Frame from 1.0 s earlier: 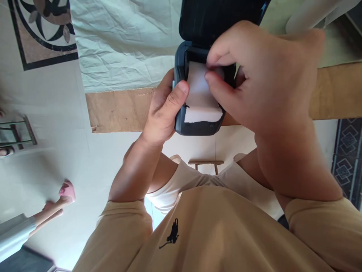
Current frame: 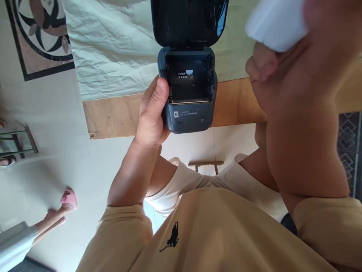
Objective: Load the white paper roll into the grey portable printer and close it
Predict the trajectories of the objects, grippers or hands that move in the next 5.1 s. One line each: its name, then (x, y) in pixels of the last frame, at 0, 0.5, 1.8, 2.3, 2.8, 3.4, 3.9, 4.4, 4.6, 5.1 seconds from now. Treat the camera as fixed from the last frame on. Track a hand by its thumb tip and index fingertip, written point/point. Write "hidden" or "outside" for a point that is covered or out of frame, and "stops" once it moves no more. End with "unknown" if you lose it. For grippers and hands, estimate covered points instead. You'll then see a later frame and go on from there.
white paper roll with wide black core: (277, 23) (260, 31) (243, 43) stops
white paper roll with narrow core: hidden hidden (289, 14) (288, 18) (286, 24) (286, 26) (291, 25) (230, 54) (196, 70) (191, 91)
left hand: (138, 74)/(183, 80) (141, 72)/(184, 79) (136, 72)/(188, 72) (136, 73)/(185, 71) (144, 69)/(187, 75) (144, 68)/(189, 73) (140, 70)/(187, 74) (141, 75)/(187, 77) (150, 77)/(184, 80) (153, 75)/(184, 84)
right hand: (276, 9)/outside (231, 60)/(250, 38) (288, 37)/outside unknown

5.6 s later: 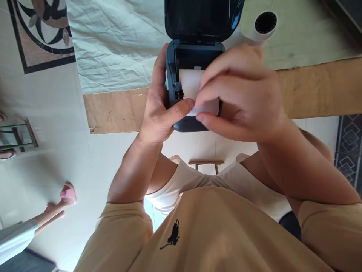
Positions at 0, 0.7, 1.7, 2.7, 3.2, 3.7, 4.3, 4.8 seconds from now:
white paper roll with narrow core: (197, 87) (203, 110) (199, 109) (199, 111) (203, 110) (193, 106) stops
left hand: (186, 109)/(178, 49) (190, 111)/(187, 57) (176, 87)/(188, 69) (170, 88)/(184, 64) (149, 66)/(187, 44) (151, 61)/(190, 64) (147, 60)/(178, 77) (141, 55)/(183, 74)
right hand: (204, 104)/(203, 103) (239, 60)/(246, 73) (199, 91)/(236, 99) (203, 80)/(244, 96) (219, 73)/(246, 92) (198, 102)/(226, 97) (199, 102)/(225, 96) (203, 94)/(238, 99)

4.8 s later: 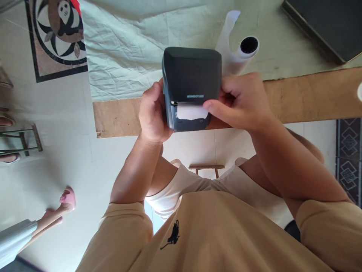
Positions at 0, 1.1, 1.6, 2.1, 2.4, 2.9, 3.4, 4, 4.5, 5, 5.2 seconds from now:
grey portable printer: (191, 88) (192, 101) (194, 94) (193, 93) (194, 93) (193, 94) (194, 93) (194, 93) (193, 93) (194, 93) (192, 95)
white paper roll with wide black core: (242, 56) (242, 56) (242, 56) (242, 56) (242, 64) (237, 69) (246, 67) (243, 71) (236, 73) (201, 69) (200, 79)
white paper roll with narrow core: (192, 111) hidden hidden (279, 38) (282, 31) stops
left hand: (148, 73)/(182, 86) (174, 94)/(194, 91) (159, 82)/(188, 85) (162, 83)/(187, 88) (157, 82)/(189, 84) (156, 82)/(188, 85) (156, 83)/(190, 83) (159, 86)/(189, 82) (161, 87)/(189, 81) (168, 82)/(189, 82) (167, 87)/(189, 86)

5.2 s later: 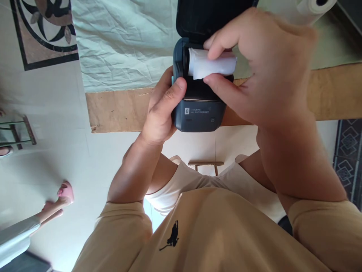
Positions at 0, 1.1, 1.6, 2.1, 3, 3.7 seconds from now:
white paper roll with wide black core: (212, 64) (205, 89) (206, 112) stops
left hand: (172, 73)/(197, 73) (187, 121)/(174, 45) (192, 96)/(198, 64) (198, 91)/(199, 70) (168, 56)/(202, 60) (153, 50)/(197, 65)
right hand: (210, 77)/(209, 59) (240, 73)/outside (215, 101)/(210, 46) (210, 104)/(209, 54) (215, 101)/(212, 37) (213, 101)/(208, 44)

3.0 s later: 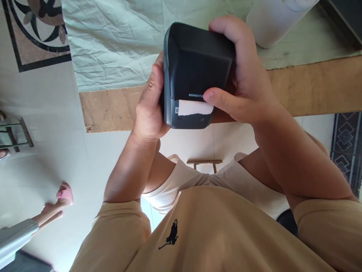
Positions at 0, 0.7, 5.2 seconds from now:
white paper roll with wide black core: (195, 108) (194, 107) (242, 56)
left hand: (156, 53)/(192, 57) (141, 47)/(188, 62) unknown
right hand: (205, 98)/(200, 33) (202, 97)/(196, 40) unknown

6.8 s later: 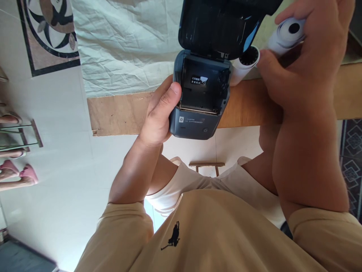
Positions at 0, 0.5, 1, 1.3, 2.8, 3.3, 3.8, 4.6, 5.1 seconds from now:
white paper roll with narrow core: (286, 36) (248, 62) (218, 83) (212, 89) (196, 122) (197, 121) (198, 121) (195, 117) (195, 116)
left hand: (158, 76)/(194, 88) (162, 73)/(193, 86) (167, 77)/(194, 89) (171, 81)/(194, 89) (188, 95)/(187, 68) (190, 92)/(191, 72) (186, 97)/(192, 74) (184, 97)/(191, 73) unknown

